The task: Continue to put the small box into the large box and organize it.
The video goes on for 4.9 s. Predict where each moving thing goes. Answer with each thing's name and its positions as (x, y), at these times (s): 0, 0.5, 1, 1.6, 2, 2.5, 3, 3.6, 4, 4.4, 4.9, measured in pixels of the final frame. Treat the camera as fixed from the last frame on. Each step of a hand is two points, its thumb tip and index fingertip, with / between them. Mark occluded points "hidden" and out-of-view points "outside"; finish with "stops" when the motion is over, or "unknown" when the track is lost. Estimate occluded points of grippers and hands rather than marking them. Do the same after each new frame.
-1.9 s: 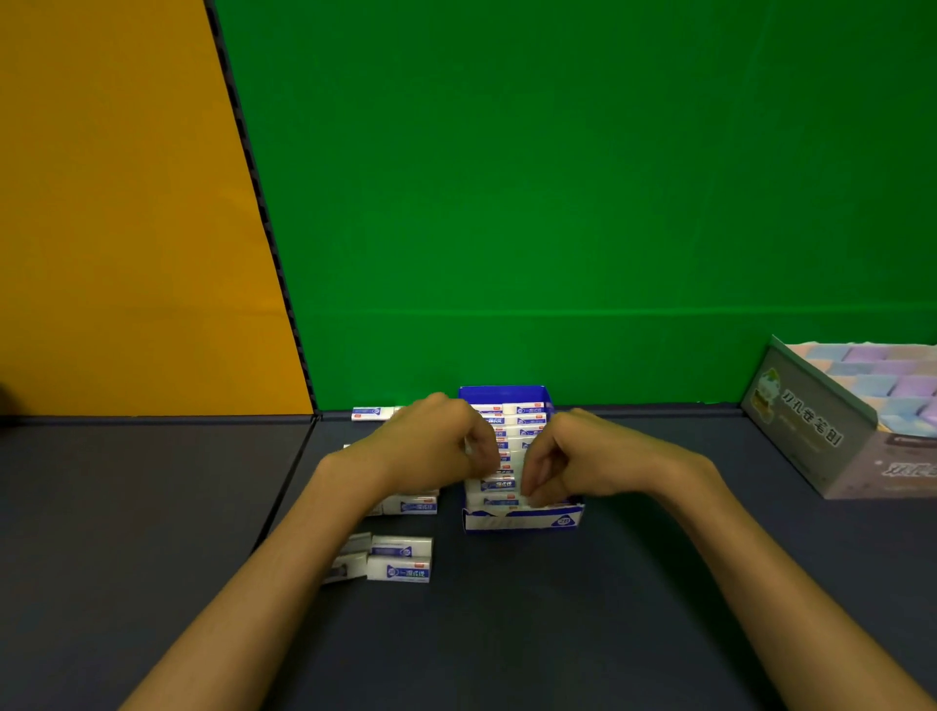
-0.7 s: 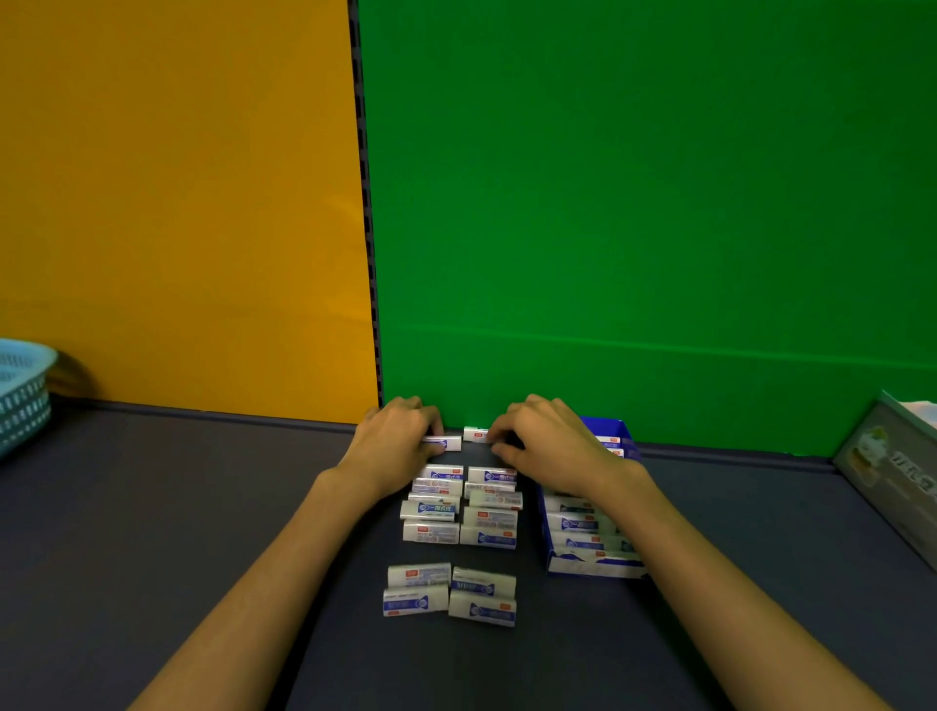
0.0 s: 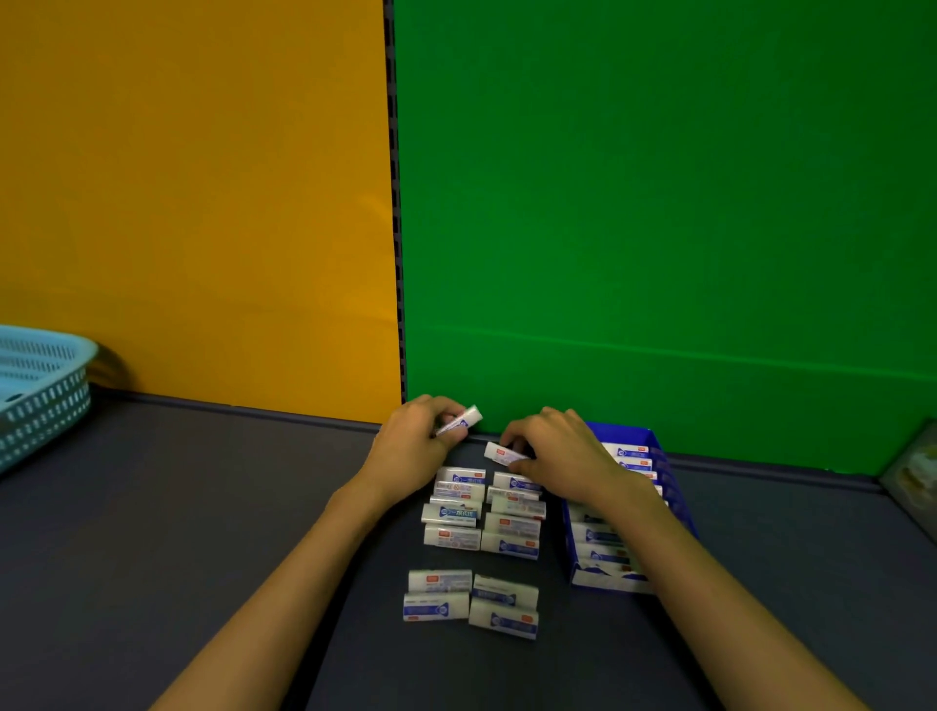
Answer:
small white and blue eraser box: (460, 422) (464, 407) (470, 430) (482, 430) (494, 440) (501, 446) (504, 451) (547, 435) (592, 432) (600, 433) (596, 445)
small white and blue eraser box: (505, 454) (521, 426) (547, 446) (577, 437) (583, 456) (582, 461) (608, 439) (632, 442) stops
left hand: (464, 426)/(466, 411) (472, 413)/(470, 400) (488, 448)/(478, 420) (495, 442)/(499, 420) (508, 454)/(511, 428) (517, 462)/(518, 435) (522, 465)/(524, 440) (561, 444)/(561, 419) (595, 444)/(594, 422) (596, 437)/(597, 418) (594, 445)/(596, 430)
right hand: (505, 459)/(497, 433) (528, 437)/(515, 402) (548, 462)/(537, 436) (567, 455)/(570, 409) (571, 476)/(572, 443) (574, 462)/(582, 438) (593, 465)/(606, 434) (627, 439)/(624, 431) (627, 440)/(621, 434) (628, 441)/(619, 429) (626, 444)/(616, 426)

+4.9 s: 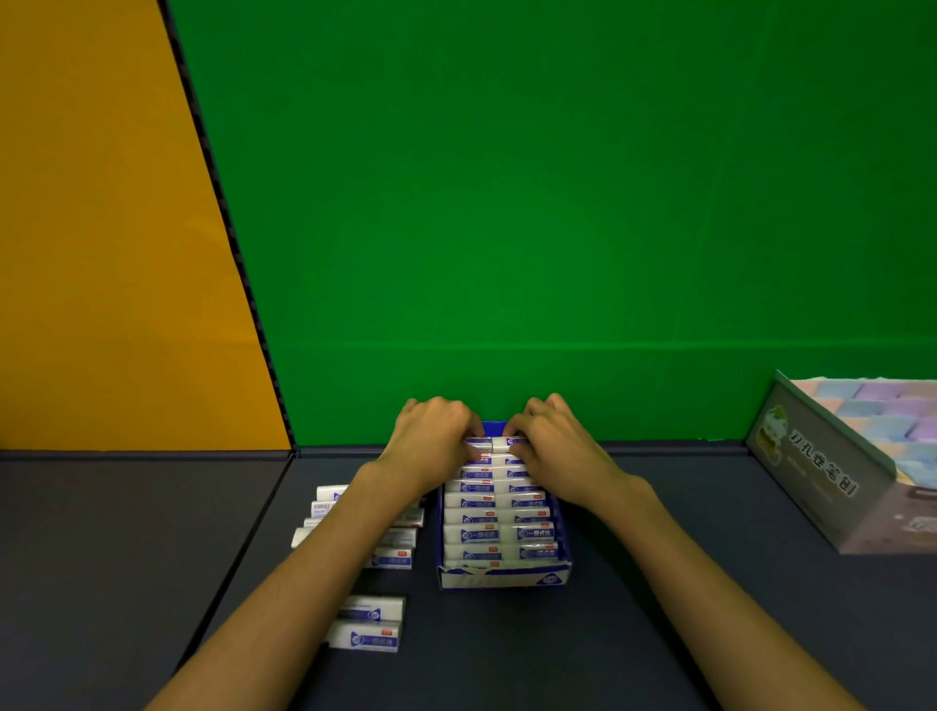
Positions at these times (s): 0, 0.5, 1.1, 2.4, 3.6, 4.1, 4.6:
small white and blue eraser box: (332, 493) (332, 493) (332, 493) (344, 484) (478, 455) (485, 455) (453, 456)
small white and blue eraser box: (407, 491) (407, 491) (407, 491) (402, 460) (515, 454) stops
left hand: (479, 444)/(482, 430) (480, 441)/(484, 423) (352, 466)/(355, 449) (353, 490)/(364, 473) (457, 450)/(466, 430) (473, 449)/(474, 433) (397, 453)/(405, 445)
right hand: (509, 439)/(502, 423) (508, 439)/(503, 422) (412, 453)/(407, 439) (394, 462)/(387, 439) (516, 458)/(507, 434) (515, 456)/(506, 433) (464, 458)/(455, 450)

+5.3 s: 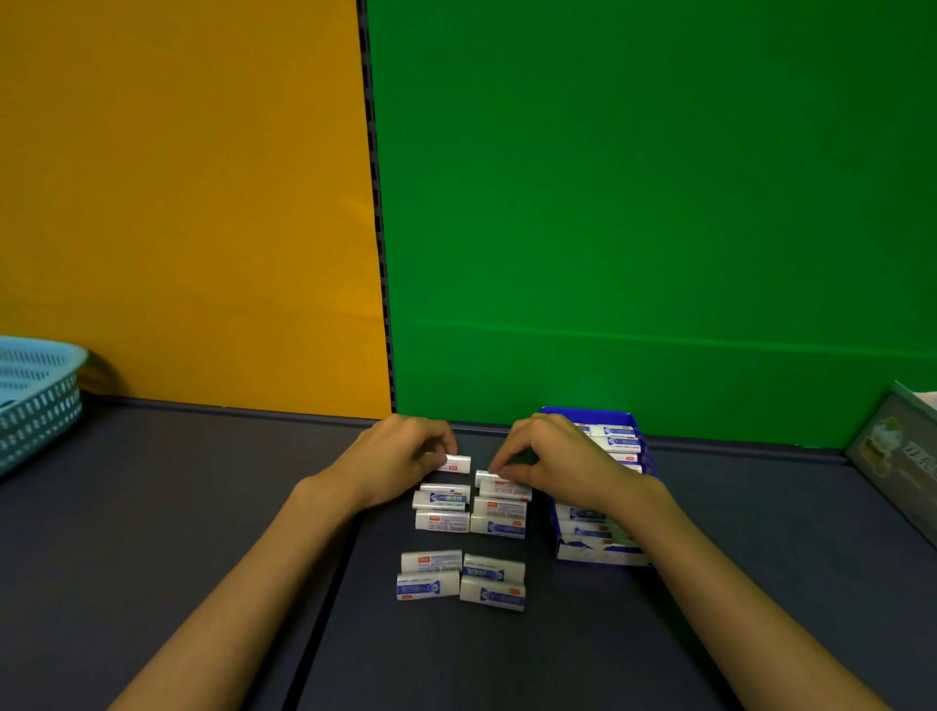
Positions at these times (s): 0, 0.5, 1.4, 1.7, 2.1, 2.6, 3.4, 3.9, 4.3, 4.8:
small white and blue eraser box: (454, 463) (452, 457) (436, 421) (436, 425) (432, 425) (443, 416) (596, 432) (590, 451) stops
small white and blue eraser box: (495, 476) (492, 464) (499, 439) (507, 430) (503, 424) (531, 423) (621, 448) stops
left hand: (446, 456)/(453, 454) (451, 457)/(462, 441) (442, 428)/(434, 403) (448, 431)/(438, 418) (445, 439)/(444, 410) (449, 420)/(456, 406) (593, 428)/(592, 408) (569, 449)/(579, 433) (585, 445)/(583, 433) (587, 445)/(582, 434)
right hand: (501, 468)/(489, 467) (498, 459)/(488, 455) (496, 451)/(490, 427) (502, 428)/(486, 413) (508, 432)/(495, 408) (528, 438)/(541, 421) (610, 457)/(604, 431) stops

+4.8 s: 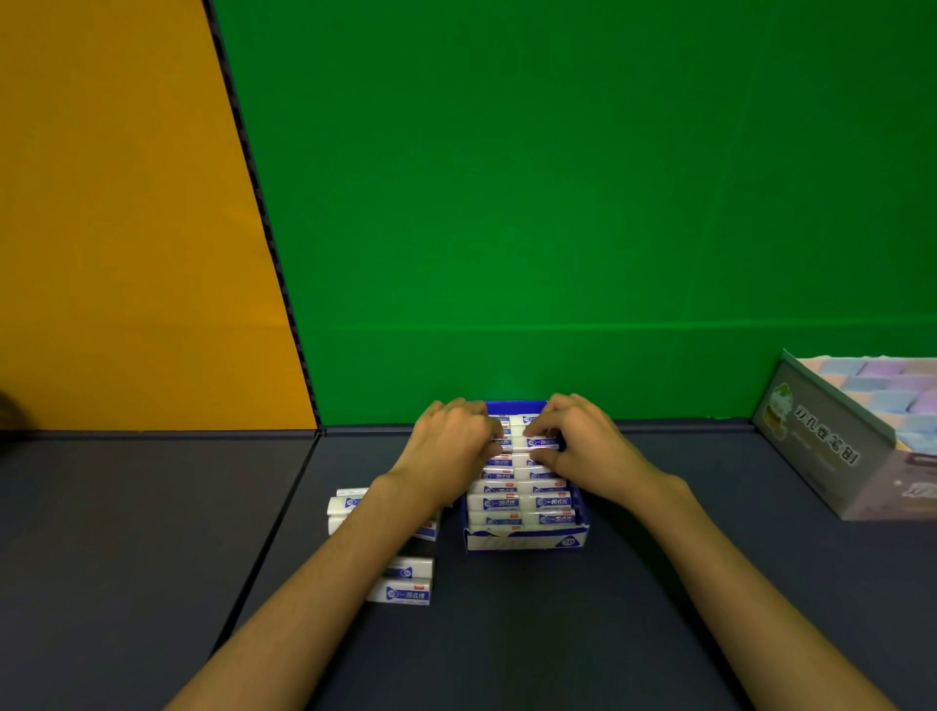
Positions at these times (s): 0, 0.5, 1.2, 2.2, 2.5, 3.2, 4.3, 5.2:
small white and blue eraser box: (351, 493) (355, 492) (360, 492) (359, 445) (342, 436) (370, 431) (505, 446) (500, 454)
small white and blue eraser box: (431, 493) (431, 493) (421, 486) (423, 473) (422, 455) (441, 439) (539, 452) (538, 453)
left hand: (502, 436)/(500, 426) (441, 435)/(443, 415) (356, 477)/(371, 475) (366, 455)/(367, 442) (364, 453)/(349, 428) (394, 437)/(400, 417) (511, 448)/(503, 439) (503, 460)/(503, 436)
right hand: (530, 447)/(523, 422) (480, 448)/(474, 430) (421, 473)/(409, 465) (422, 476)/(413, 457) (417, 458)/(405, 439) (443, 450)/(429, 432) (541, 461)/(527, 441) (537, 459)/(525, 439)

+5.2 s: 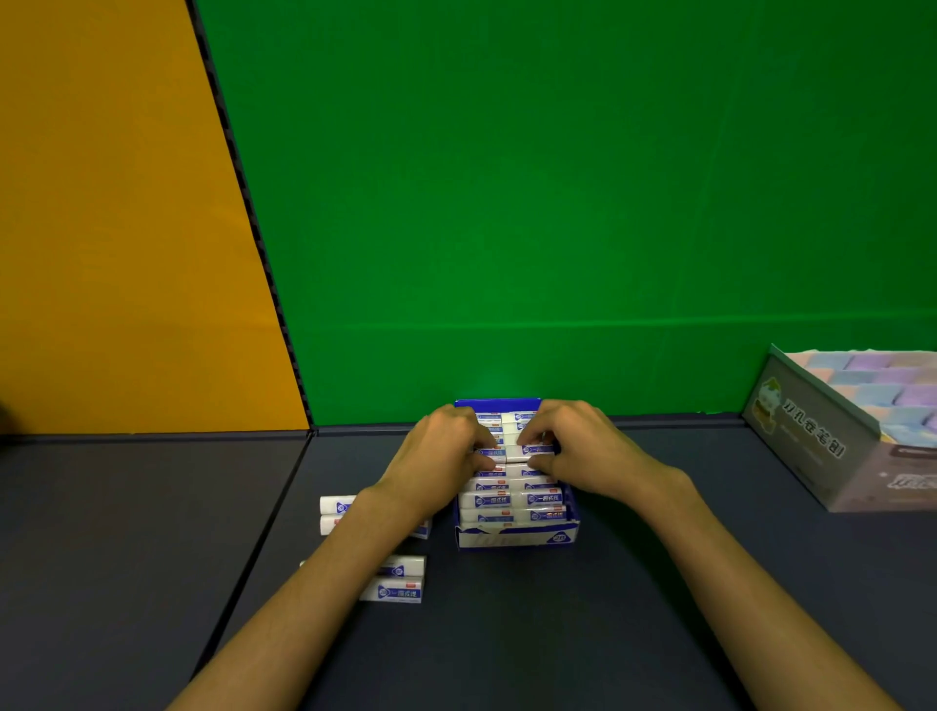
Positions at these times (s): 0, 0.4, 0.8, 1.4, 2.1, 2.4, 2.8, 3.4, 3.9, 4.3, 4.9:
small white and blue eraser box: (338, 504) (338, 504) (338, 504) (338, 504) (339, 484) (335, 483) (341, 474) (451, 445) (490, 465) stops
small white and blue eraser box: (419, 505) (419, 505) (419, 505) (419, 505) (414, 492) (408, 492) (405, 467) (521, 445) (533, 462) stops
left hand: (496, 458)/(495, 434) (496, 457)/(496, 432) (486, 449)/(481, 419) (352, 497)/(363, 474) (356, 492)/(363, 472) (358, 492)/(358, 477) (356, 479)/(360, 462) (463, 443)/(471, 414) (492, 456)/(495, 431) (491, 458)/(495, 436) (491, 463)/(493, 445)
right hand: (529, 456)/(518, 436) (528, 458)/(517, 436) (510, 452)/(503, 427) (411, 496)/(408, 481) (401, 497)/(399, 476) (398, 508)/(397, 483) (407, 482)/(397, 470) (519, 462)/(515, 439) (530, 471)/(523, 450) stops

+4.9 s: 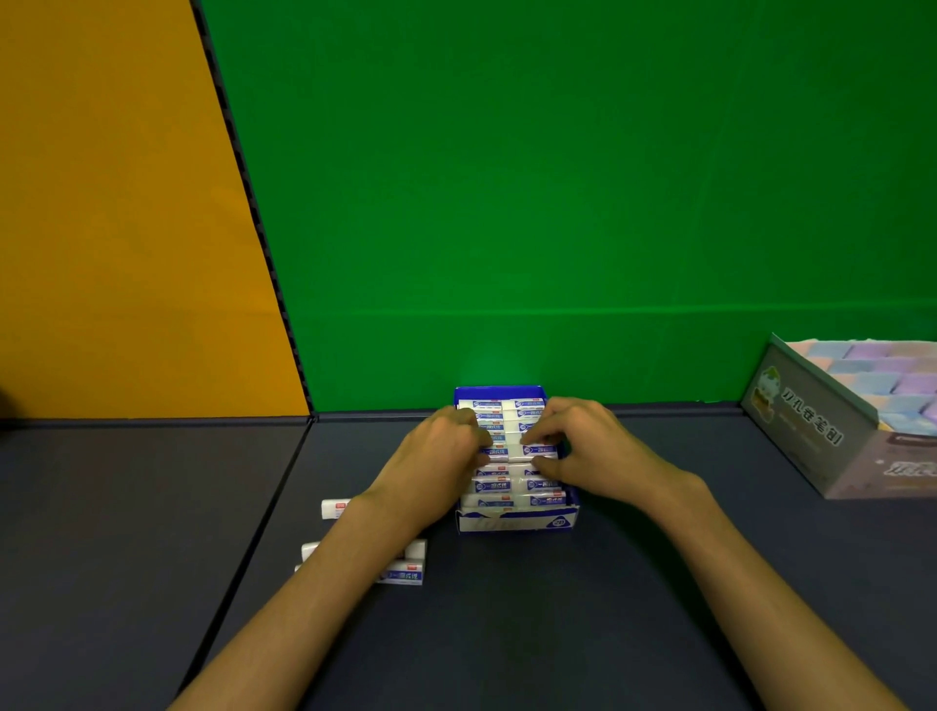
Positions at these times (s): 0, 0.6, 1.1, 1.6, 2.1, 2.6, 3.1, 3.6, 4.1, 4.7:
small white and blue eraser box: (335, 509) (340, 510) (343, 511) (338, 498) (331, 489) (343, 468) (443, 448) (490, 461) (491, 464) (496, 466)
small white and blue eraser box: (415, 510) (415, 510) (415, 510) (413, 503) (414, 488) (418, 460) (526, 436) (537, 460) stops
left hand: (491, 449)/(492, 432) (462, 454)/(468, 426) (352, 506)/(361, 475) (354, 492)/(355, 485) (350, 498)/(360, 469) (361, 471)/(365, 449) (462, 452)/(461, 427) (503, 462)/(502, 430) (503, 463)/(503, 437) (496, 463)/(502, 442)
right hand: (530, 460)/(519, 433) (488, 452)/(480, 432) (416, 479)/(405, 469) (400, 514)/(395, 487) (401, 494)/(397, 476) (405, 473)/(395, 453) (518, 451)/(507, 424) (536, 471)/(523, 450) (530, 475)/(521, 446) (526, 470)/(522, 448)

